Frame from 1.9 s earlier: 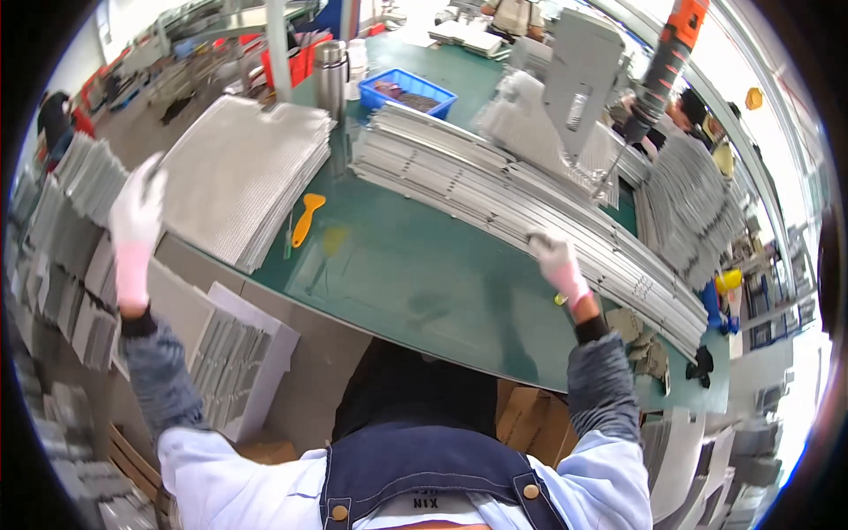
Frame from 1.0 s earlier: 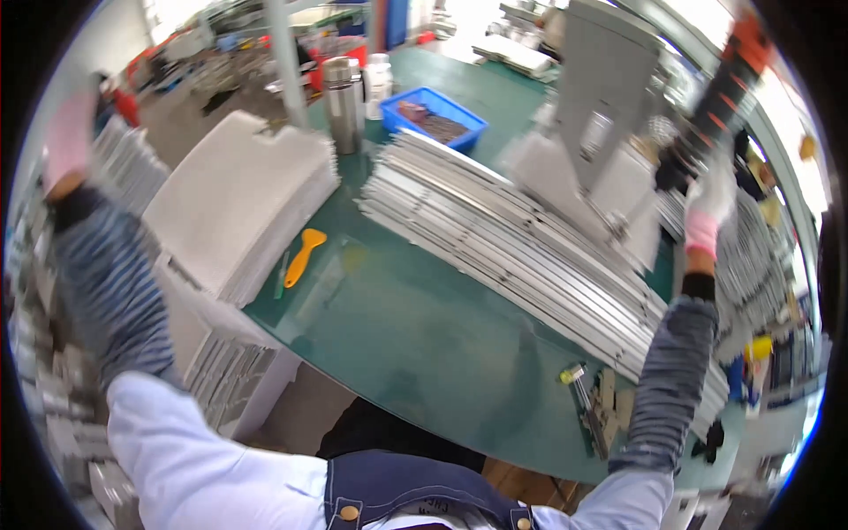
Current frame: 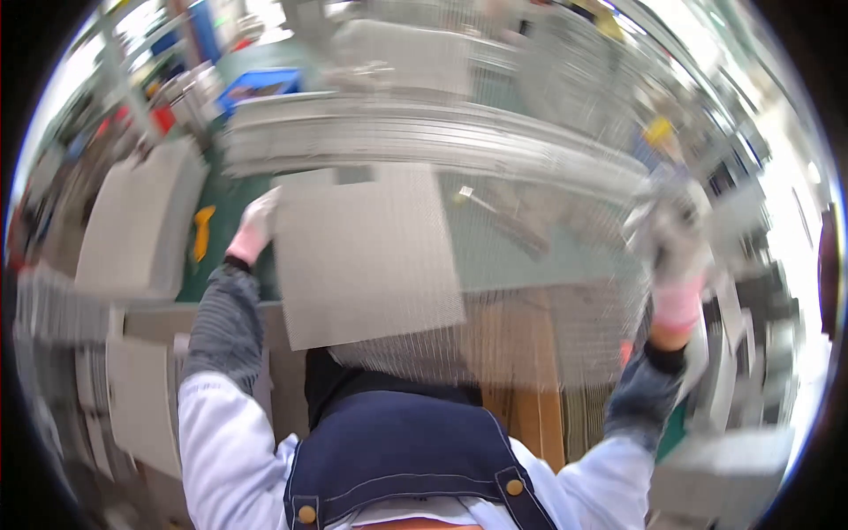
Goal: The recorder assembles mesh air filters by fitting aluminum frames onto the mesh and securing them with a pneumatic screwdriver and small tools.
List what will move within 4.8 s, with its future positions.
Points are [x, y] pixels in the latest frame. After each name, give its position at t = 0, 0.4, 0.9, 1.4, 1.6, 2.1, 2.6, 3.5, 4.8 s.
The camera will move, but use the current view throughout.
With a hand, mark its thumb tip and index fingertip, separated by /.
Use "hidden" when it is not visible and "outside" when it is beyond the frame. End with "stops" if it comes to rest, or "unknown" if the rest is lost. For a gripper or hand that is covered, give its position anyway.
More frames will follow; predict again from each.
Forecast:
fine notched metal mesh sheet: [368, 256] [382, 261] [374, 268] [384, 271] [360, 264] [364, 258] [370, 261] hidden hidden
see-through notched metal mesh sheet: [510, 225] [381, 257] [371, 251] [384, 258] [368, 255] [369, 256] [369, 257] hidden hidden
shiny notched metal mesh sheet: hidden [669, 313] [669, 313] [669, 313] [669, 313] [686, 324] [734, 272] [356, 254] [392, 295]
left hand: [295, 193]/[303, 184] [291, 184]/[304, 171] [295, 183]/[304, 172] [302, 188]/[313, 180] [285, 190]/[291, 182] [287, 184]/[293, 175] [281, 181]/[290, 175] [297, 185]/[306, 176] [264, 217]/[251, 186]
right hand: [671, 214]/[662, 196] [455, 224]/[447, 211] [448, 221]/[442, 212] [445, 224]/[439, 215] [439, 223]/[434, 216] [664, 351]/[681, 334] [792, 325]/[797, 315] [460, 252]/[459, 241] [444, 232]/[440, 226]

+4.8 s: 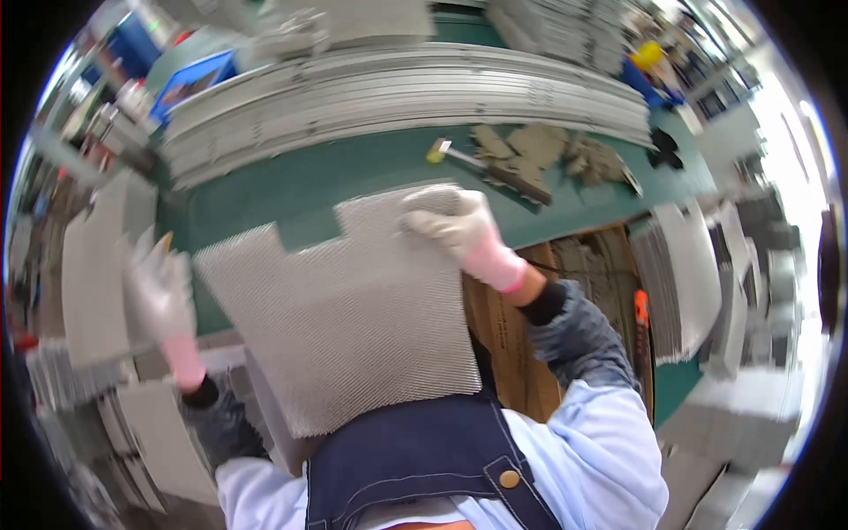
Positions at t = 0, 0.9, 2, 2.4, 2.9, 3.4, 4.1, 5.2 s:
shiny notched metal mesh sheet: [364, 318] [366, 283] [326, 290] [321, 301] [338, 300] [319, 303] [331, 291] [341, 283]
olive-gray plastic handle plate: hidden [482, 159] [337, 211] [341, 205] [342, 229] [342, 223] [341, 221] [353, 208]
left hand: [198, 258]/[175, 225] [345, 232]/[339, 225] [342, 244]/[351, 214] [317, 230]/[315, 221] [311, 231]/[317, 220] [318, 226]/[322, 218] [312, 219]/[317, 210] [177, 292]/[174, 280]
right hand: [412, 215]/[406, 206] [484, 158]/[478, 149] [351, 206]/[338, 202] [356, 203]/[342, 193] [360, 250]/[349, 220] [356, 246]/[358, 234] [384, 225]/[385, 210] [379, 238]/[360, 184]

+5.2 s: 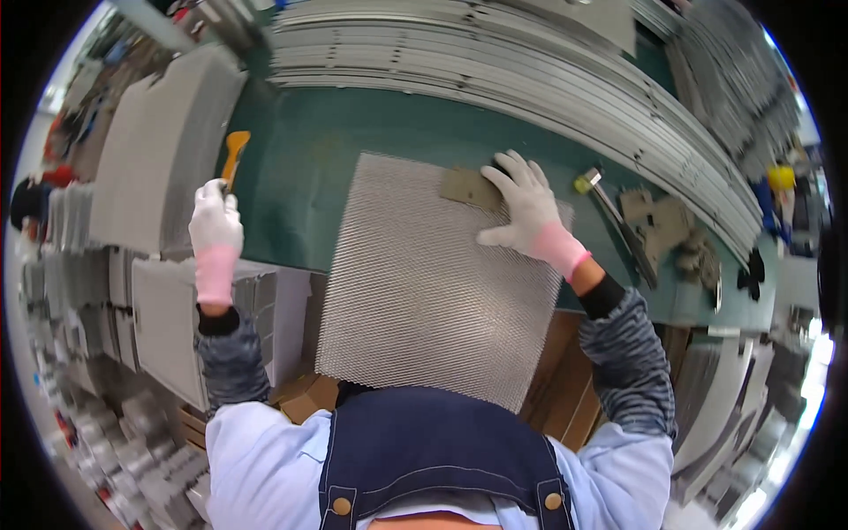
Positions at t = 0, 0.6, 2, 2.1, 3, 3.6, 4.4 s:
shiny notched metal mesh sheet: [437, 281] [448, 286] [445, 301] [440, 297] [441, 291] [444, 276] [457, 319]
olive-gray plastic handle plate: [473, 188] [470, 192] [459, 214] [462, 208] [465, 195] [434, 185] [543, 240]
long aluminum frame strip: hidden hidden hidden hidden hidden [572, 135] [432, 168]
thin green knife tool: [225, 189] [471, 213] hidden hidden hidden hidden [265, 92]
left hand: [234, 199]/[235, 184] [430, 232]/[469, 210] [482, 230]/[476, 216] [487, 227]/[479, 213] [350, 169]/[333, 135] [307, 156]/[317, 133] [390, 185]/[390, 112]
right hand: [486, 234]/[492, 167] [478, 244]/[490, 170] [511, 220]/[519, 215] [513, 217]/[521, 212] [451, 205]/[462, 180] [636, 165]/[633, 158] [714, 261]/[721, 221]

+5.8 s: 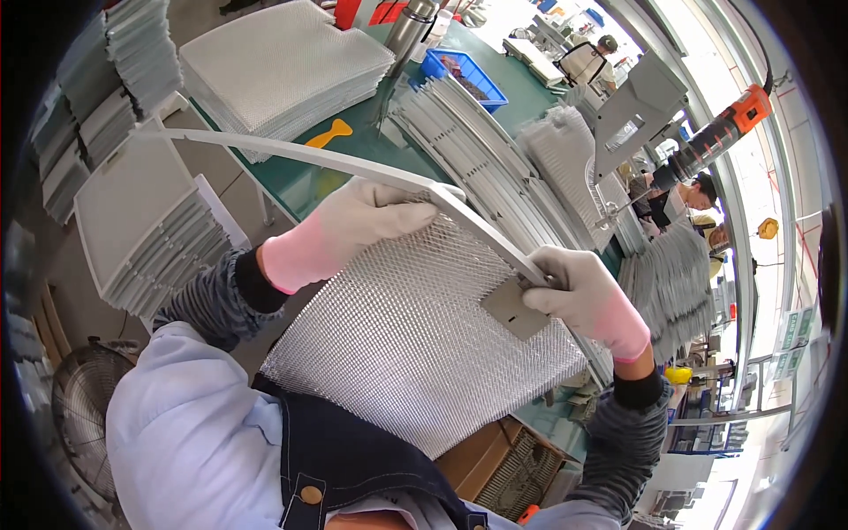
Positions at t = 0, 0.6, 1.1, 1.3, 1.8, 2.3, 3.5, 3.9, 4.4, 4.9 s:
shiny notched metal mesh sheet: [417, 331] [435, 339] [443, 361] [461, 367] [466, 367] [417, 358] [423, 340] [403, 351] [429, 277] [492, 154]
olive-gray plastic handle plate: [517, 307] [520, 326] [479, 321] [489, 323] [484, 327] [534, 344] [468, 279] [451, 289] [497, 211] [518, 51]
long aluminum frame strip: [437, 193] [424, 206] [472, 277] [497, 295] [493, 299] [494, 235] [481, 268] [465, 282] [507, 197] [523, 36]
left hand: [430, 215]/[450, 202] [425, 229]/[445, 206] [345, 179]/[358, 163] [358, 178]/[380, 158] [353, 160]/[380, 158] [457, 219]/[482, 166] [332, 270]/[344, 275] [337, 278]/[342, 283] [296, 252]/[301, 247] [368, 201]/[384, 204]
right hand: [526, 294]/[521, 280] [517, 314]/[507, 303] [576, 386]/[569, 368] [569, 390]/[562, 372] [573, 398]/[578, 363] [544, 321]/[543, 286] [542, 330]/[535, 327] [445, 423]/[432, 419] [461, 376]/[452, 364] [583, 230]/[574, 224]

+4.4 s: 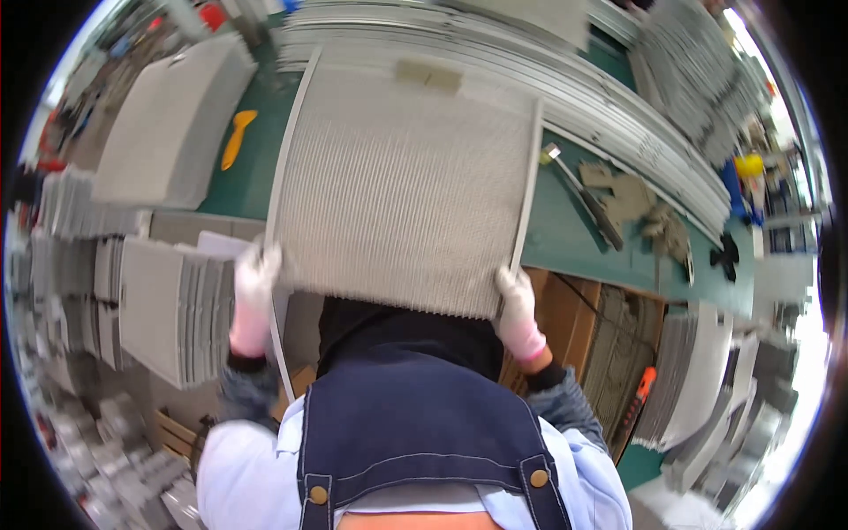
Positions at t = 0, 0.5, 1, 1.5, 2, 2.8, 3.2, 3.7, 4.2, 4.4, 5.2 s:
shiny notched metal mesh sheet: [404, 185] [362, 31] [367, 249] [388, 268] [370, 263] [398, 273] [400, 280] [418, 246] [401, 167] [413, 98] [369, 252]
olive-gray plastic handle plate: [428, 76] outside [255, 249] [252, 270] [250, 279] [264, 276] [272, 282] [314, 275] [370, 267] [397, 263] [364, 338]
long aluminum frame strip: [427, 56] outside [239, 253] [238, 276] [234, 283] [253, 281] [260, 292] [302, 161] [392, 237] [390, 272] [296, 385]
left hand: [273, 250]/[278, 241] [294, 164]/[313, 152] [344, 114]/[350, 73] [445, 196]/[431, 181] [368, 181]/[367, 148] [459, 210]/[421, 196] [462, 219]/[430, 179] [364, 263]/[411, 177] [273, 196]/[254, 140] [223, 137]/[239, 104] [252, 179]/[261, 101]
right hand: [500, 267]/[486, 257] [529, 34]/[518, 35] [475, 162]/[465, 161] [504, 210]/[496, 200] [517, 210]/[526, 211] [521, 244]/[511, 213] [521, 226]/[521, 214] [538, 193]/[534, 188] [663, 161]/[610, 85] [676, 108]/[664, 45] [559, 186]/[543, 176]

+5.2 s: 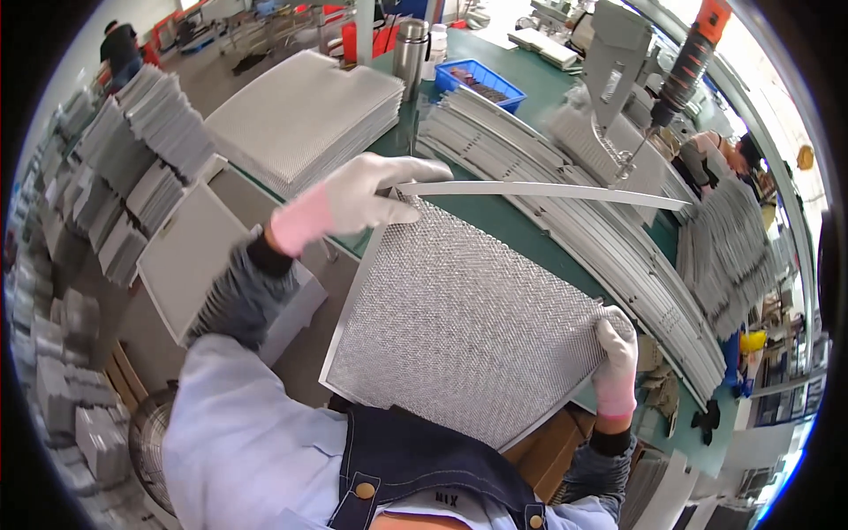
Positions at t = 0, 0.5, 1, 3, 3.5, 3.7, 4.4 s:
shiny notched metal mesh sheet: [464, 318] [473, 318] [496, 332] [538, 175] [544, 189] [542, 155] [526, 151]
olive-gray plastic handle plate: [440, 377] [407, 399] [454, 408] [417, 129] [499, 126] [507, 111] [482, 106]
long aluminum frame strip: [347, 395] [369, 386] [424, 400] [394, 122] [492, 109] [501, 99] [472, 96]
small yellow-tipped mallet: [604, 313] [604, 313] [604, 313] [604, 313] [604, 313] [612, 332] [682, 202]
left hand: [413, 221]/[446, 170] [502, 253]/[546, 240] [541, 282]/[538, 275] [377, 157]/[380, 150] [611, 221]/[626, 171] [606, 227]/[617, 184] [622, 206]/[607, 181]
right hand: [601, 320]/[593, 310] [662, 302]/[631, 294] [603, 332]/[633, 304] [723, 251]/[706, 225] [631, 228]/[632, 207] [606, 292]/[611, 290] [673, 194]/[665, 183]

